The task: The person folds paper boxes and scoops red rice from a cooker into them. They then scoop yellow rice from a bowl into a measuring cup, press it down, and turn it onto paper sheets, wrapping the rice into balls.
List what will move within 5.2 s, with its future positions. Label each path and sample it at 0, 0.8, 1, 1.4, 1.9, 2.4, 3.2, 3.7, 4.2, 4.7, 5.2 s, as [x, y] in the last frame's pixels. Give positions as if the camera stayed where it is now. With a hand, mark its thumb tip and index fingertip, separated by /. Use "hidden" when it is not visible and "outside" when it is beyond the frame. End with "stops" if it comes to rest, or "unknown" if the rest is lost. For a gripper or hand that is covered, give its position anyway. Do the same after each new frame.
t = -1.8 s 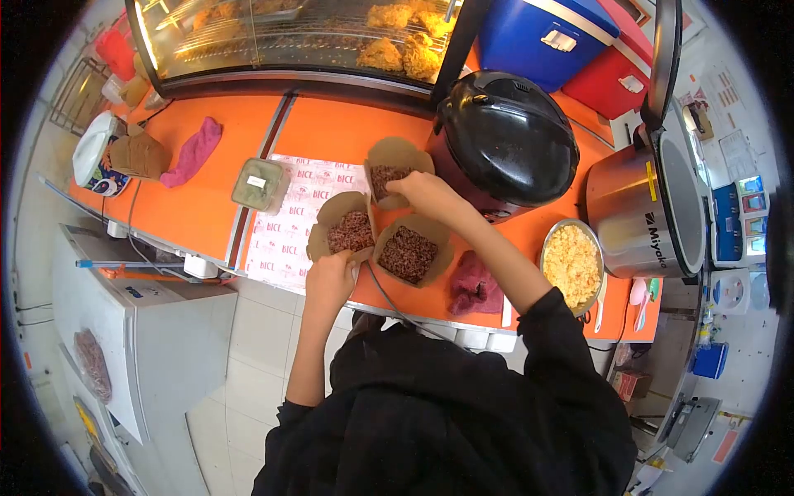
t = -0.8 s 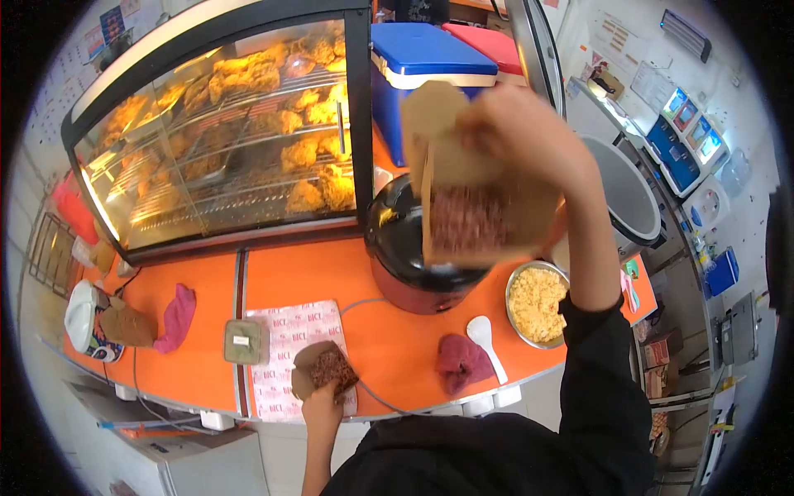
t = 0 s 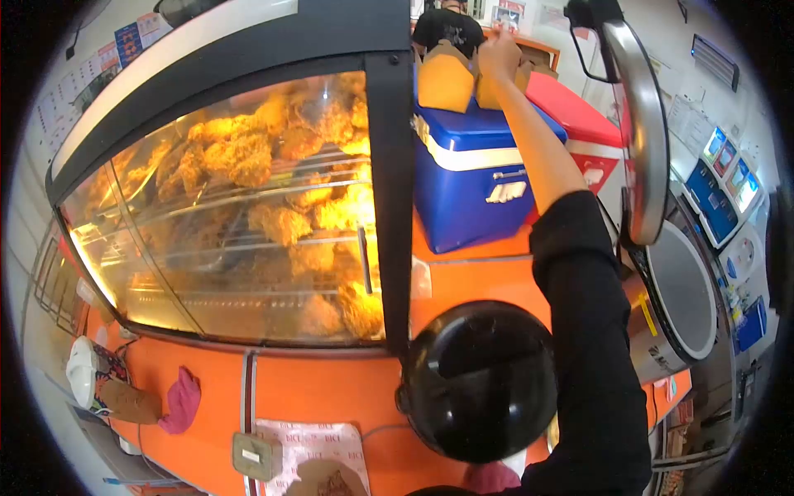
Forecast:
brown paper box of red rice: [325, 480] [657, 362] [554, 124] [503, 88] [698, 249] hidden hidden hidden hidden hidden hidden
steel bowl of yellow rice: [583, 449] [583, 449] [583, 449] [583, 449] [583, 449] [583, 449] [590, 422] [624, 430] [649, 351] [624, 342] [634, 338]
white rice paddle: [516, 459] [516, 459] [516, 459] [516, 459] [516, 459] [512, 452] [507, 434] [570, 481] [618, 390] [626, 392] [646, 363]
cream rice paddle: [622, 412] [622, 412] [622, 412] [622, 412] [622, 412] [623, 408] [610, 399] [642, 390] [664, 308] [623, 275] [604, 296]
left hand: outside [621, 449]/[683, 418] [588, 369]/[688, 347] outside outside [536, 476]/[526, 471] [542, 447]/[536, 440] [606, 468]/[594, 466] [642, 373]/[627, 375] [653, 374]/[641, 384] [670, 342]/[667, 349]
right hand: [495, 34]/[496, 29] [538, 422]/[631, 289] [519, 154]/[603, 141] [476, 108]/[524, 93] [602, 488]/[605, 481] [628, 432]/[638, 421] [624, 416]/[620, 407] [652, 401]/[649, 395] [660, 315]/[660, 315] [637, 285]/[633, 288] [612, 296]/[606, 299]

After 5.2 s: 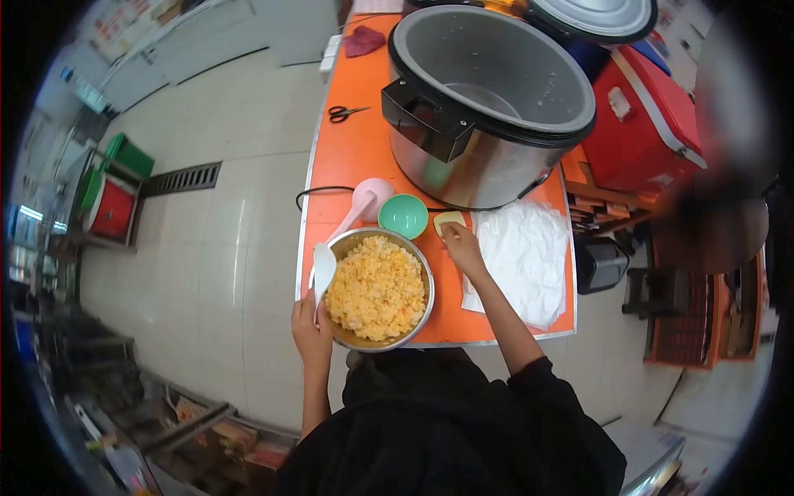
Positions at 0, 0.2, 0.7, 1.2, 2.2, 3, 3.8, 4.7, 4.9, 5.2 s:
white rice paddle: [323, 272] [347, 282] [347, 298] stops
cream rice paddle: [449, 223] [449, 231] [450, 249] [450, 249] [450, 249] [450, 249] [450, 249] [405, 305] [395, 316] [389, 319]
green measuring scoop: [403, 217] [403, 217] [393, 200] [379, 177] [391, 319] [393, 309] [395, 312] [382, 317] [378, 320] [375, 323]
molded yellow rice ball: hidden hidden hidden hidden hidden hidden [390, 307] [378, 312] stops
left hand: [321, 304]/[314, 289] [340, 312]/[329, 297] [331, 313]/[322, 298] [415, 235]/[395, 220] [335, 340]/[323, 329] [336, 342]/[324, 332] [422, 337]/[423, 340] [399, 343]/[401, 340] [398, 348]/[393, 342] [394, 354]/[391, 351]
right hand: [445, 233]/[444, 228] [437, 225]/[433, 216] [414, 194]/[418, 191] [448, 175]/[437, 170] [409, 310]/[423, 302] [392, 291]/[415, 280] [415, 330]/[412, 349] [442, 313]/[446, 315] [421, 333]/[433, 337] [416, 330]/[427, 327]

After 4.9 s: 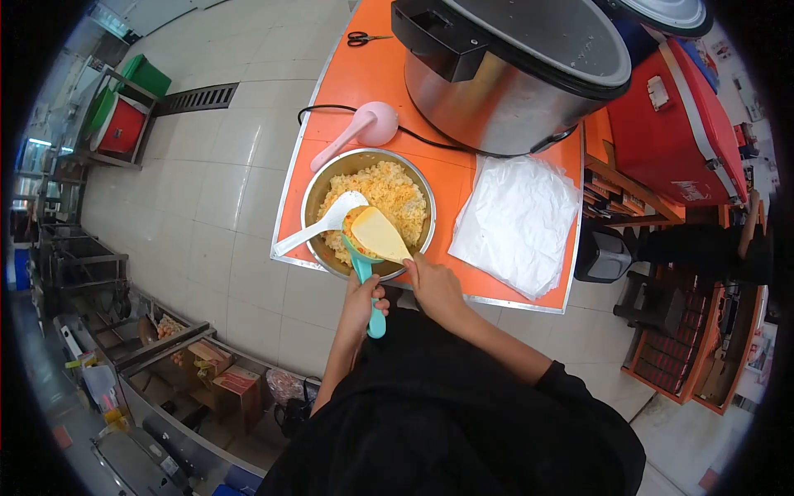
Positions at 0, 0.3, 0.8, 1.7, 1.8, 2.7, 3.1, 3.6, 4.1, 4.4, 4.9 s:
cream rice paddle: [381, 236] [372, 237] [383, 230] [372, 244] [374, 244] [358, 242] [382, 230] [370, 230] [394, 248] [444, 231] [398, 236]
green measuring scoop: [363, 242] [360, 244] [362, 251] [350, 245] [352, 246] [342, 246] [354, 253] [338, 241] [305, 236] [410, 229] [540, 216]
molded yellow rice ball: [357, 231] [360, 236] [364, 245] [343, 235] [346, 238] [333, 244] [357, 247] [336, 236] [305, 230] [414, 223] [536, 211]
left hand: [378, 275]/[375, 269] [373, 281]/[370, 277] [365, 295]/[362, 294] [363, 283]/[359, 279] [363, 284]/[359, 279] [346, 290]/[341, 286] [349, 298]/[346, 291] [344, 288]/[343, 283] [316, 284]/[321, 274] [418, 283]/[425, 284] [520, 254]/[516, 231]
right hand: [406, 263]/[419, 272] [401, 257]/[414, 258] [412, 245]/[420, 260] [397, 264]/[412, 276] [396, 265]/[411, 277] [389, 263]/[398, 270] [406, 245]/[416, 269] [400, 260]/[410, 268] [417, 263]/[423, 249] [466, 244]/[446, 239] [559, 218]/[545, 226]

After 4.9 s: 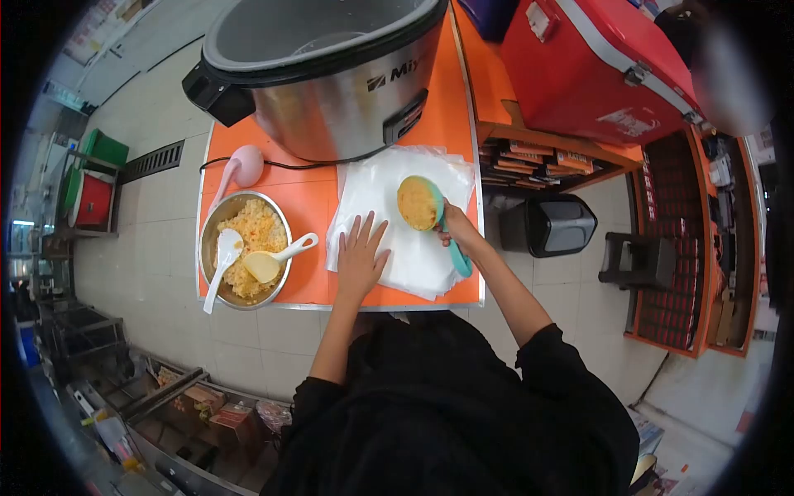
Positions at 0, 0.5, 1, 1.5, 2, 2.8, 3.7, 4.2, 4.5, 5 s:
green measuring scoop: [423, 206] [401, 214] [247, 231] [240, 244] stops
molded yellow rice ball: [417, 202] [412, 214] [407, 226] stops
left hand: [391, 254]/[383, 231] [340, 281]/[328, 256] [343, 283]/[347, 266] [359, 267]/[365, 259] [385, 288]/[386, 271] [380, 255]/[380, 235] [354, 292]/[360, 285] [343, 266]/[340, 275] [343, 246]/[346, 257] [386, 257]/[374, 242]
right hand: [441, 203]/[428, 216] [415, 222]/[426, 213] [254, 235]/[251, 220] [375, 290]/[376, 262] [408, 256]/[404, 251] [412, 281]/[399, 266] [458, 306]/[459, 295] [468, 243]/[465, 236] [462, 244]/[460, 245] [450, 211]/[452, 202]

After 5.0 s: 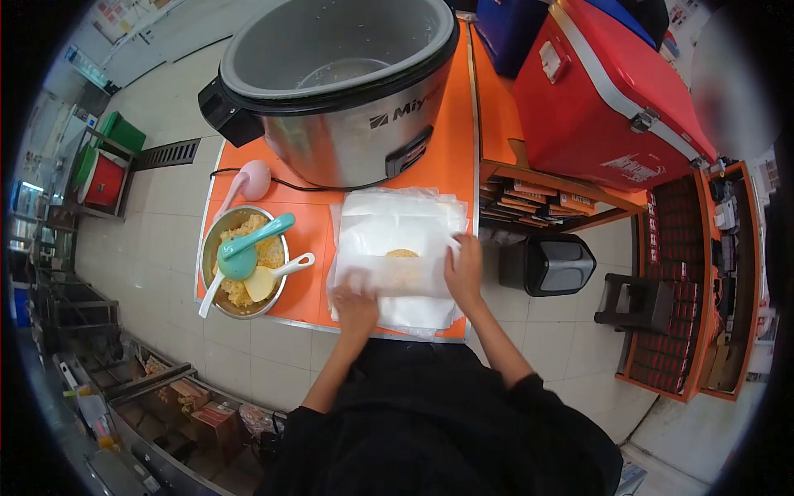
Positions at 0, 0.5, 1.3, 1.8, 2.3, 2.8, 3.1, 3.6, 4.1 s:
molded yellow rice ball: [401, 263] hidden hidden hidden [402, 274] [404, 267] [405, 270] [418, 249] [427, 230]
white wrapping paper sheet: [398, 257] [397, 256] [396, 274] [400, 277] [402, 274] [404, 266] [404, 270] [414, 247] [425, 230]
left hand: [376, 287]/[366, 271] [427, 303]/[405, 268] [361, 253]/[360, 230] [381, 295]/[385, 266] [372, 280]/[373, 256] [384, 261]/[391, 244] [387, 283]/[384, 255] [417, 278]/[384, 241] [418, 231]/[397, 221]
right hand: [443, 249]/[446, 241] [400, 246]/[395, 226] [399, 295]/[393, 278] [402, 294]/[405, 267] [429, 284]/[434, 257] [426, 268]/[423, 258] [422, 282]/[425, 258] [421, 248]/[429, 227] [433, 225]/[432, 209]

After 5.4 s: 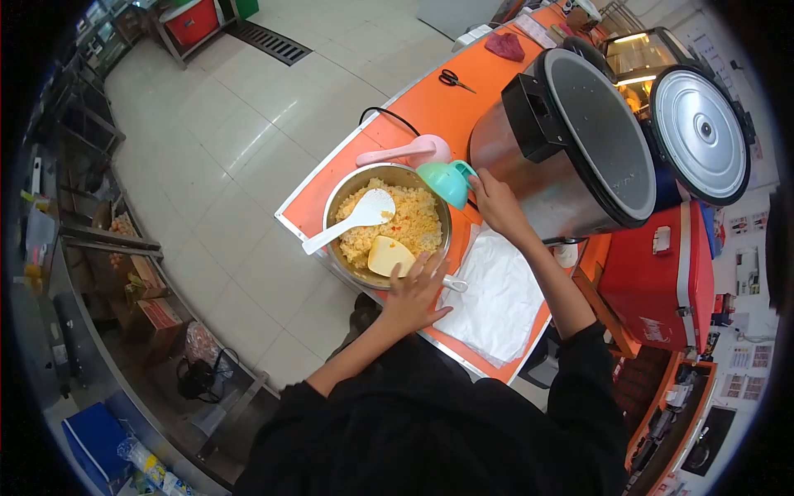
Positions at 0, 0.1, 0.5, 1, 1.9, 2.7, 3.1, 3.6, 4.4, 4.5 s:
cream rice paddle: [399, 262] [396, 261] [360, 263] [356, 247] [372, 252] [415, 257] [425, 262] [435, 248] [423, 250] [426, 250]
green measuring scoop: [445, 182] [442, 186] [424, 228] [411, 256] [436, 239] [443, 223] [427, 230] [409, 243] [405, 255] [408, 260]
left hand: [438, 294]/[435, 268] [442, 293]/[442, 273] [352, 267]/[336, 258] [349, 246]/[346, 241] [370, 258]/[361, 246] [443, 275]/[442, 286] [419, 278]/[415, 282] [417, 294]/[410, 291] [409, 306]/[406, 302] [412, 312]/[408, 307]
right hand: [469, 179]/[475, 185] [467, 181]/[474, 188] [442, 220]/[458, 220] [420, 238]/[435, 238] [448, 217]/[469, 230] [441, 248]/[424, 258] [443, 275]/[446, 264] [454, 277]/[453, 286] [441, 273]/[449, 281] [439, 271]/[449, 282]

